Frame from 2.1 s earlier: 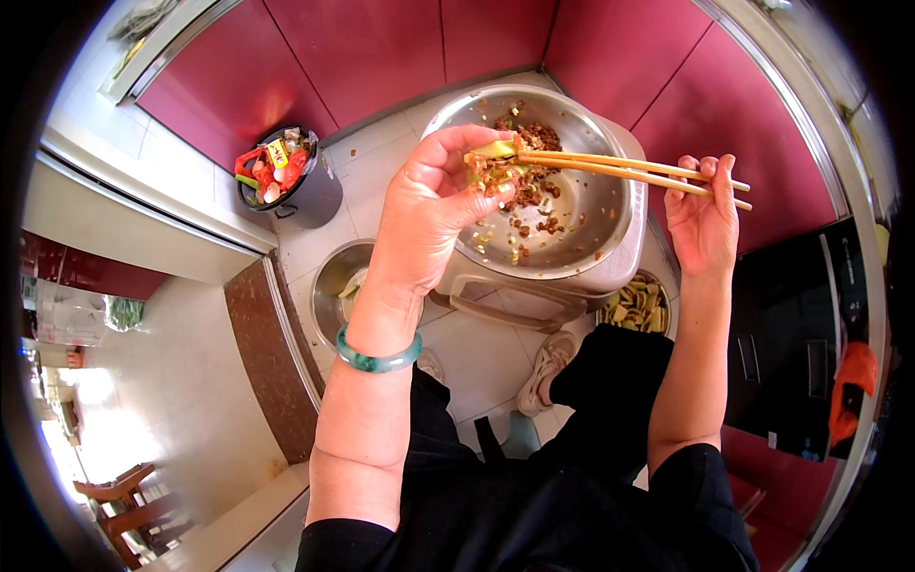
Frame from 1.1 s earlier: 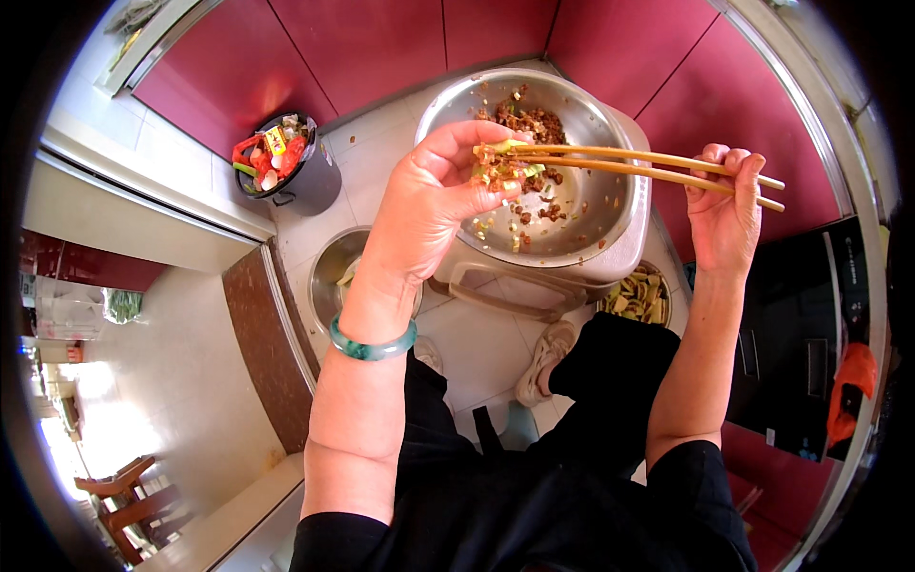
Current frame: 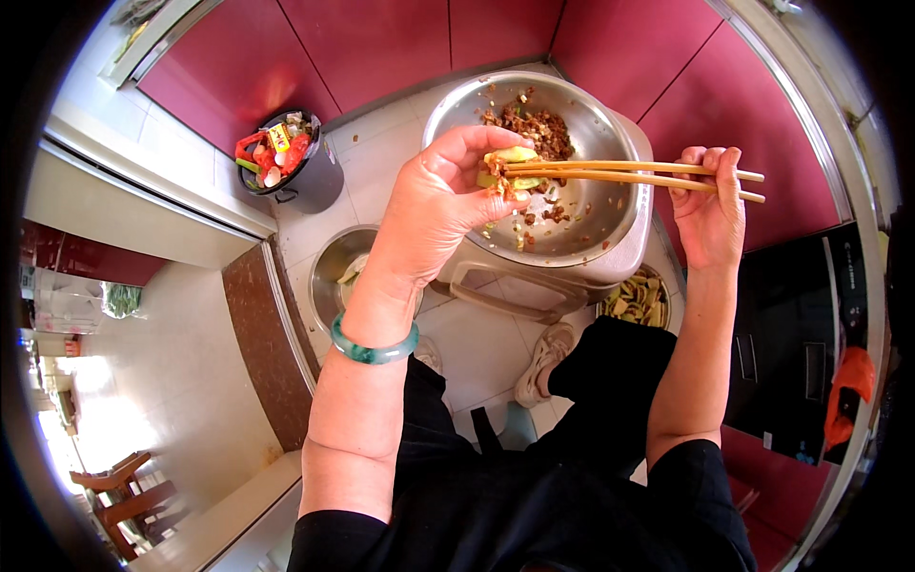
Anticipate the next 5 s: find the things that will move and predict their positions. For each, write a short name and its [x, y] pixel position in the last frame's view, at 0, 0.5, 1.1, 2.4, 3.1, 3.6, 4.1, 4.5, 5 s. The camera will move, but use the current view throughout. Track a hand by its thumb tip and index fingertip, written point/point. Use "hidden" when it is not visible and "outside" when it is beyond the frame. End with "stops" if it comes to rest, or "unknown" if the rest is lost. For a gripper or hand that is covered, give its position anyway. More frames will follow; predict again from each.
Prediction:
pair of wooden chopsticks: [632, 172] [634, 180] [634, 170] [671, 155] [655, 156] [640, 152] [634, 165] [640, 173] [652, 169]
pale green stuffed eggplant slice: [510, 170] [499, 158] [510, 165] [515, 130] [511, 125] [501, 126] [496, 134] [498, 135] [483, 120]
left hand: [522, 198]/[521, 143] [523, 181]/[509, 132] [520, 195]/[520, 139] [485, 145]/[500, 111] [494, 139]/[502, 104] [485, 132]/[499, 111] [481, 146]/[494, 116] [476, 145]/[498, 128] [450, 128]/[474, 115]
right hand: [740, 155]/[713, 170] [753, 168]/[724, 179] [744, 156]/[716, 170] [780, 188]/[756, 189] [766, 183]/[737, 185] [759, 183]/[728, 185] [753, 187]/[720, 186] [750, 194]/[715, 192] [766, 193]/[736, 193]

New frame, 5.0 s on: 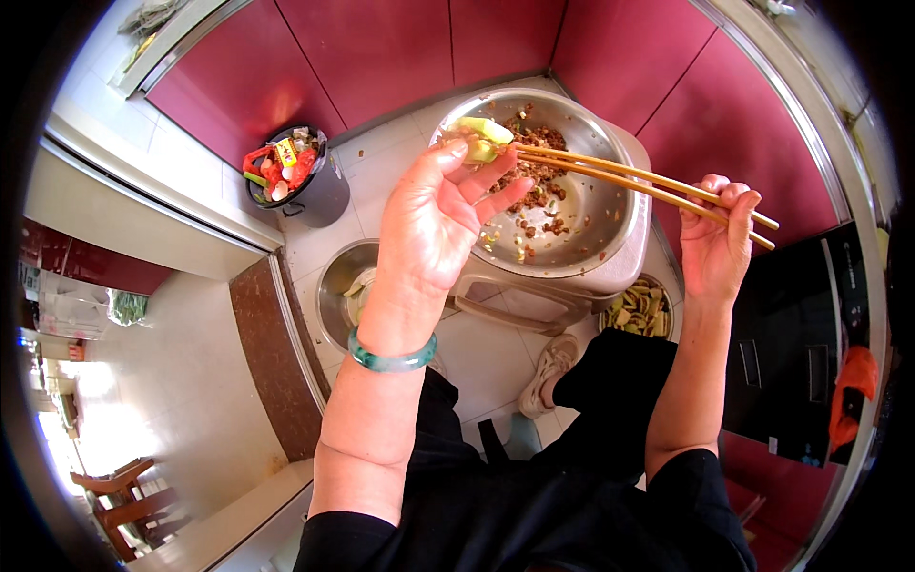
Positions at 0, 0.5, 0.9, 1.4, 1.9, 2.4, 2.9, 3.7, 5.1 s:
pair of wooden chopsticks: [646, 180] [638, 173] [637, 181] [631, 170] [632, 165] [628, 170] [646, 167] [625, 178] [621, 183]
pale green stuffed eggplant slice: [482, 139] [497, 146] [504, 144] [502, 141] [511, 152] [508, 152] [501, 142] [497, 165] [500, 175]
left hand: [451, 147]/[473, 134] [472, 153]/[494, 139] [473, 151]/[495, 137] [483, 156]/[497, 134] [504, 160]/[504, 128] [519, 168]/[503, 125] [502, 165]/[489, 123] [518, 194]/[501, 147] [515, 204]/[490, 120]
right hand: [758, 199]/[728, 200] [752, 192]/[720, 195] [751, 192]/[723, 199] [740, 187]/[709, 193] [739, 184]/[710, 189] [735, 185]/[706, 194] [736, 183]/[715, 192] [737, 177]/[708, 186] [728, 171]/[702, 187]

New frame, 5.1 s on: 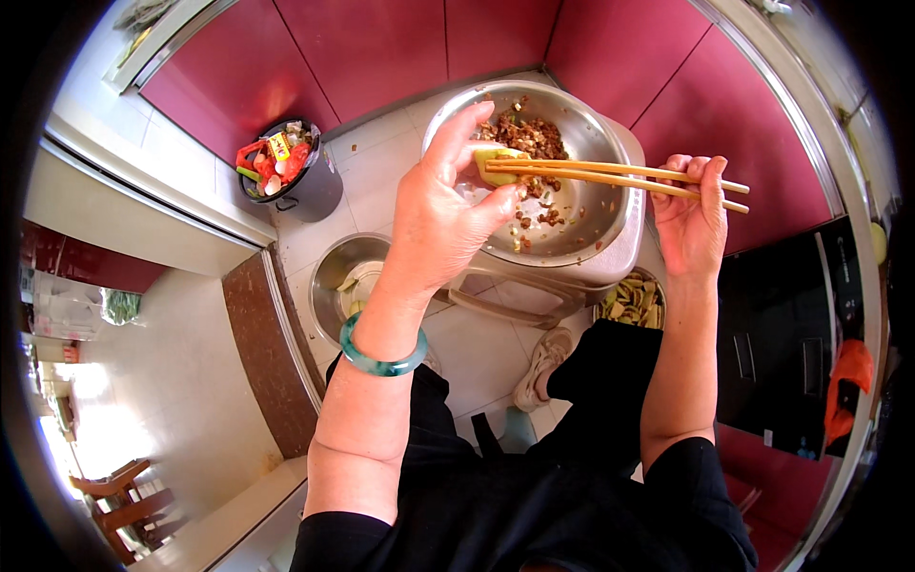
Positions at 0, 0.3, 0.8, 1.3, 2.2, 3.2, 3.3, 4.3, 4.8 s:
pair of wooden chopsticks: [618, 174] [614, 169] [616, 167] [619, 166] [633, 166] [618, 155] [629, 147] [738, 253] [681, 350]
pale green stuffed eggplant slice: [499, 164] [504, 166] [502, 149] [504, 153] [503, 152] [490, 119] [486, 117] [628, 189] [657, 317]
left hand: [514, 193]/[489, 110] [523, 192]/[499, 112] [511, 174]/[500, 126] [513, 178]/[502, 126] [513, 173]/[504, 129] [467, 138]/[471, 105] [467, 138]/[469, 104] [601, 220]/[578, 134] [447, 146]/[441, 104]
right hand: [724, 163]/[698, 178] [722, 163]/[696, 177] [719, 166]/[694, 179] [716, 166]/[696, 177] [733, 169]/[706, 182] [708, 171]/[688, 179] [715, 173]/[695, 180] [810, 282]/[787, 276] [701, 353]/[690, 352]

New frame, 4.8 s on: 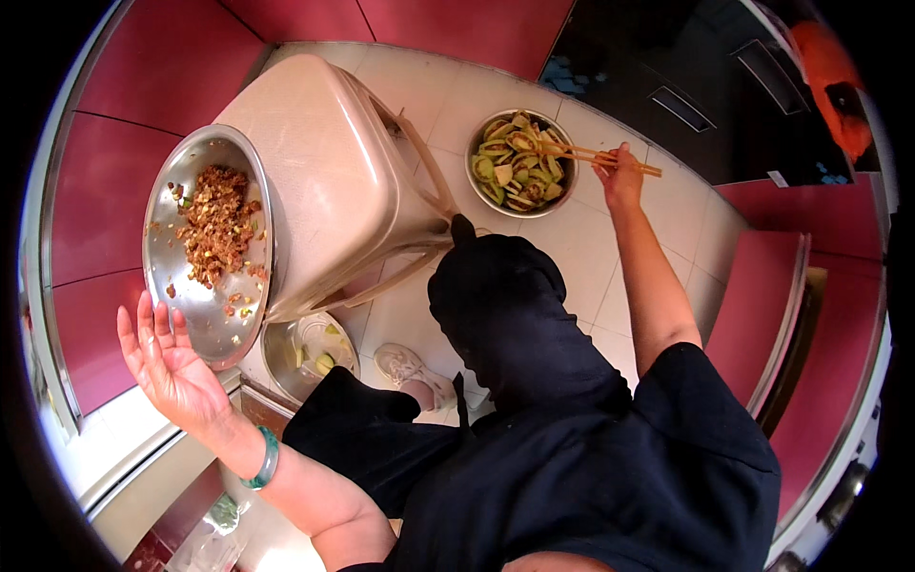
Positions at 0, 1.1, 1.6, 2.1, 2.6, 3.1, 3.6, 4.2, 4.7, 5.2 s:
pair of wooden chopsticks: [600, 157] hidden hidden hidden [114, 262] [186, 222] [184, 235] [234, 174] [229, 180] [200, 235]
pale green slit eggplant slice: hidden [301, 358] [307, 348] [252, 379] [135, 373] [149, 324] [165, 340] [138, 342] stops
left hand: [144, 337]/[125, 309] [317, 377]/[313, 374] [314, 356]/[307, 352] [253, 383]/[250, 375] [121, 390]/[130, 355] [130, 339]/[143, 289] [156, 356]/[155, 288] [141, 354]/[124, 338] [145, 356]/[137, 364] [139, 356]/[134, 348]
right hand: [625, 144]/[612, 152] outside unknown

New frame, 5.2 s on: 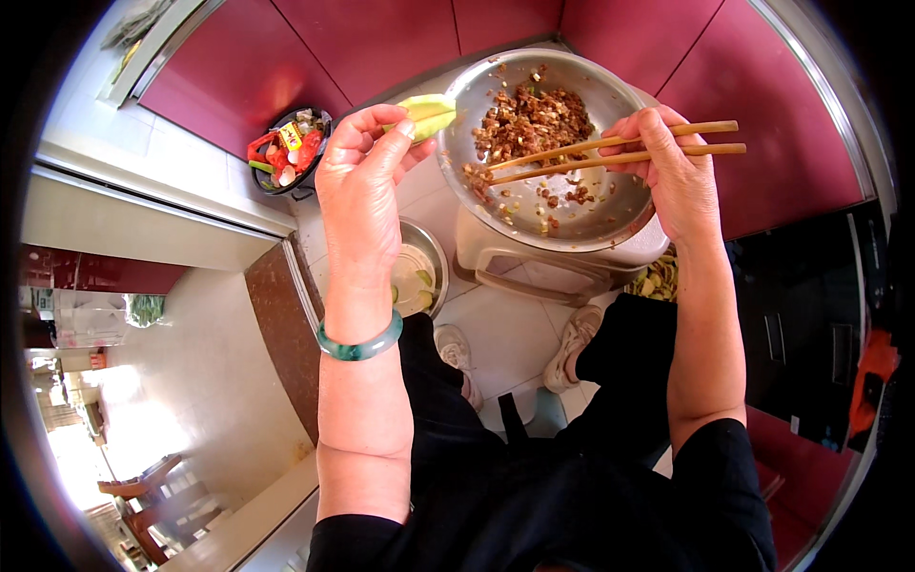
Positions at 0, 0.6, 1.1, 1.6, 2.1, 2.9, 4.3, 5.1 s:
pair of wooden chopsticks: [615, 152] [619, 137] [668, 129] [716, 163] [704, 160] [708, 161] [692, 166] [688, 166]
pale green slit eggplant slice: [425, 114] [403, 113] [507, 126] [531, 125] [546, 130] [542, 131] [541, 149] [539, 149]
left hand: [399, 122]/[401, 110] [385, 121]/[385, 109] [485, 127]/[488, 107] [501, 122]/[511, 104] [528, 140]/[536, 108] [554, 159]/[536, 105] [549, 174]/[545, 128] [556, 178]/[546, 130]
right hand: [648, 109]/[629, 128] [692, 101]/[665, 118] [766, 124]/[736, 133] [822, 185]/[781, 183] [813, 175]/[777, 179] [838, 193]/[801, 188] [807, 161]/[774, 173] [807, 163]/[773, 175]

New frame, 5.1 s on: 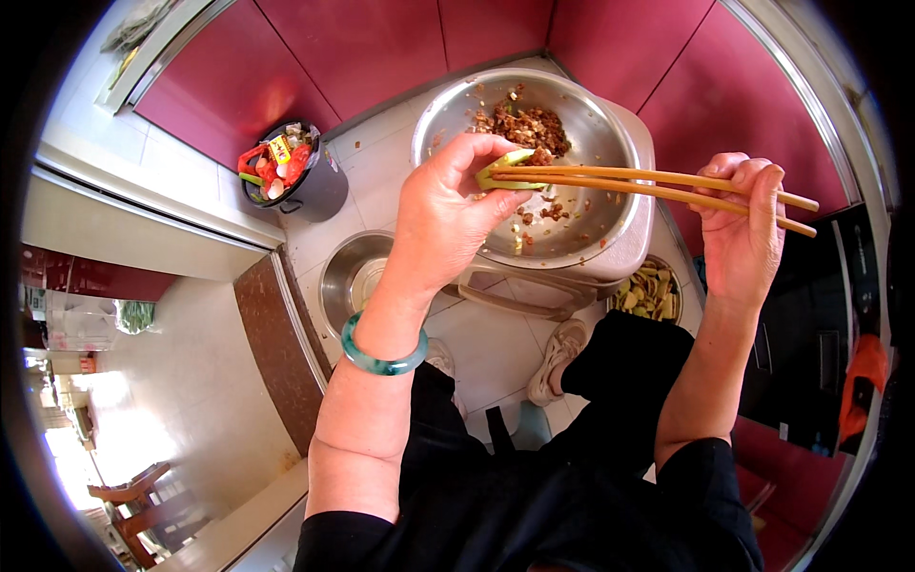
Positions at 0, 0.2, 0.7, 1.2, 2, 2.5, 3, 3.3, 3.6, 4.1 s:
pair of wooden chopsticks: [658, 183] [651, 184] [659, 164] [652, 149] [639, 159] [647, 155] [648, 162] [651, 169] [646, 165] [642, 172]
pale green slit eggplant slice: [510, 170] [510, 172] [509, 161] [514, 145] [502, 139] [503, 139] [505, 146] [501, 151] [505, 157] [503, 162]
left hand: [526, 197]/[517, 151] [526, 198]/[515, 153] [509, 190]/[494, 140] [503, 178]/[484, 123] [492, 172]/[472, 116] [487, 170]/[472, 120] [507, 175]/[488, 123] [509, 180]/[490, 129] [514, 186]/[494, 135] [515, 191]/[498, 141]
right hand: [781, 174]/[745, 188] [775, 169]/[738, 183] [775, 167]/[747, 179] [757, 167]/[735, 177] [742, 164]/[722, 178] [747, 165]/[728, 177] [761, 167]/[736, 180] stops

